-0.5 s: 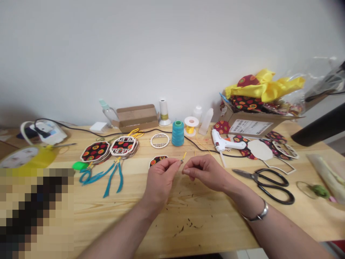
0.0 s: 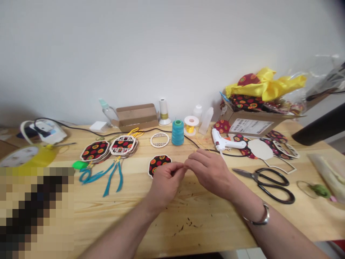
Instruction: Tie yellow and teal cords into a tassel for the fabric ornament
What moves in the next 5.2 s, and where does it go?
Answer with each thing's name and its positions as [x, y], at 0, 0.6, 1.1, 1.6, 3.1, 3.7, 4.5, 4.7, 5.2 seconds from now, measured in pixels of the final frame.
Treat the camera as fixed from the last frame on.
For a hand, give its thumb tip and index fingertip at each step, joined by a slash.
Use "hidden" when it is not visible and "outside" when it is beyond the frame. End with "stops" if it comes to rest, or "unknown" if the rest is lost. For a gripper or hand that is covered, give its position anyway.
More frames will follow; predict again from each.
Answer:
teal tassel with yellow cord: [185, 165] [187, 160] [183, 159] [183, 159] [184, 158] [184, 159] [192, 169] [193, 169] [182, 157]
left hand: [189, 167]/[192, 167] [185, 163]/[186, 165] [182, 161]/[183, 164] [181, 161]/[183, 165] [182, 160]/[183, 162] [183, 161]/[184, 164] [192, 171]/[194, 172] [191, 170]/[192, 172] [180, 158]/[180, 160]
right hand: [191, 165]/[186, 169] [188, 163]/[190, 169] [186, 166]/[184, 172] [186, 168]/[181, 173] [188, 165]/[188, 171] [188, 170]/[185, 176] [192, 163]/[189, 168] [190, 162]/[190, 167] [183, 164]/[180, 164]

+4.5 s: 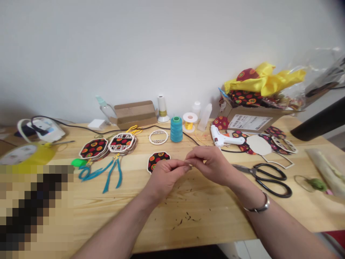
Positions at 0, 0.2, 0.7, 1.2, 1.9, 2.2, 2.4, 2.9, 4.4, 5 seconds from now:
teal tassel with yellow cord: [190, 165] [191, 165] [180, 154] [182, 152] [184, 154] [184, 156] [184, 157] [183, 156] [187, 159] [179, 157]
left hand: [191, 167]/[193, 168] [189, 166]/[190, 168] [178, 155]/[179, 156] [180, 155]/[181, 158] [182, 159]/[183, 155] [182, 160]/[184, 159] [183, 159]/[184, 161] [183, 159]/[183, 159] [184, 162]/[183, 163] [180, 158]/[178, 160]
right hand: [190, 160]/[188, 164] [188, 159]/[188, 163] [181, 160]/[179, 160] [183, 156]/[182, 156] [185, 153]/[185, 157] [185, 154]/[186, 158] [185, 154]/[186, 158] [185, 154]/[185, 158] [184, 155]/[182, 159] [187, 157]/[185, 159]

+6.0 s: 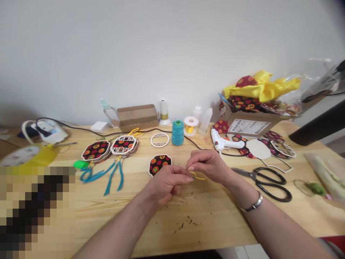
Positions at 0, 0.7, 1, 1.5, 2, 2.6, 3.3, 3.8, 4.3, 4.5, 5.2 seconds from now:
teal tassel with yellow cord: [194, 176] [182, 157] [181, 157] [182, 158] [185, 166] [188, 162] [180, 157] [182, 159] [186, 164] [192, 167] [180, 155]
left hand: [194, 179]/[189, 181] [181, 160]/[180, 161] [180, 159]/[180, 161] [182, 160]/[181, 162] [188, 167]/[191, 165] [186, 165]/[187, 166] [180, 159]/[180, 161] [181, 161]/[181, 162] [187, 165]/[189, 166] [191, 169]/[192, 170] [180, 158]/[180, 160]
right hand: [187, 167]/[187, 170] [185, 161]/[187, 165] [183, 165]/[183, 166] [183, 167]/[181, 170] [187, 165]/[184, 168] [189, 161]/[188, 165] [188, 166]/[183, 169] [189, 168]/[182, 170] [195, 165]/[187, 167] [193, 161]/[187, 164] [188, 165]/[185, 170]

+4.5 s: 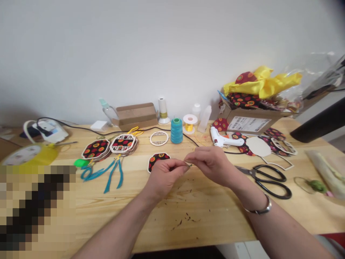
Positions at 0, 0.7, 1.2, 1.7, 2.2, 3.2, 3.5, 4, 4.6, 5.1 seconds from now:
teal tassel with yellow cord: [190, 165] [178, 153] [181, 158] [187, 159] [179, 152] [185, 158] [179, 154] [180, 155] [177, 155] [182, 154]
left hand: [189, 167]/[190, 168] [178, 156]/[178, 158] [181, 159]/[182, 161] [184, 163]/[185, 163] [177, 155]/[178, 155] [182, 159]/[182, 161] [178, 156]/[178, 159] [179, 157]/[179, 158] [176, 156]/[177, 156] [179, 159]/[181, 159]
right hand: [191, 159]/[185, 162] [186, 162]/[183, 168] [190, 168]/[183, 169] [187, 156]/[185, 161] [184, 160]/[180, 164] [185, 159]/[187, 165] [185, 161]/[184, 168] [184, 165]/[192, 176] [183, 168]/[178, 162] [179, 158]/[178, 157]

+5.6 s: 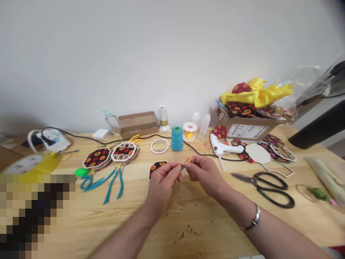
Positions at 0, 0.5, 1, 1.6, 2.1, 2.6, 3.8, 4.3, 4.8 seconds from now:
teal tassel with yellow cord: [185, 166] [187, 164] [187, 163] [187, 164] [180, 161] [178, 161] [181, 163] [178, 159] [179, 162]
left hand: [181, 166]/[185, 168] [183, 169]/[185, 166] [183, 171]/[185, 168] [185, 167]/[187, 170] [179, 164]/[179, 165] [177, 163]/[178, 165] [181, 166]/[182, 167] [177, 162]/[178, 164] [178, 164]/[178, 164]
right hand: [184, 163]/[189, 169] [184, 163]/[189, 169] [184, 164]/[189, 170] [184, 164]/[189, 170] [183, 172]/[180, 176] [184, 175]/[179, 178] [188, 169]/[184, 176] [187, 176]/[182, 174] [188, 181]/[180, 179]

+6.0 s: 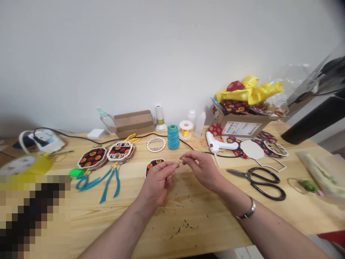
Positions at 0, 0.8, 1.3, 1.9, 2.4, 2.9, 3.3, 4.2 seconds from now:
teal tassel with yellow cord: [180, 163] [177, 165] [178, 165] [176, 161] [181, 163] [180, 164] [173, 158] [176, 162]
right hand: [184, 158]/[181, 161] [184, 157]/[183, 166] [182, 161]/[183, 170] [185, 156]/[188, 169] [179, 162]/[182, 166] [181, 160]/[178, 159] [177, 175]/[175, 179] [183, 176]/[176, 177]

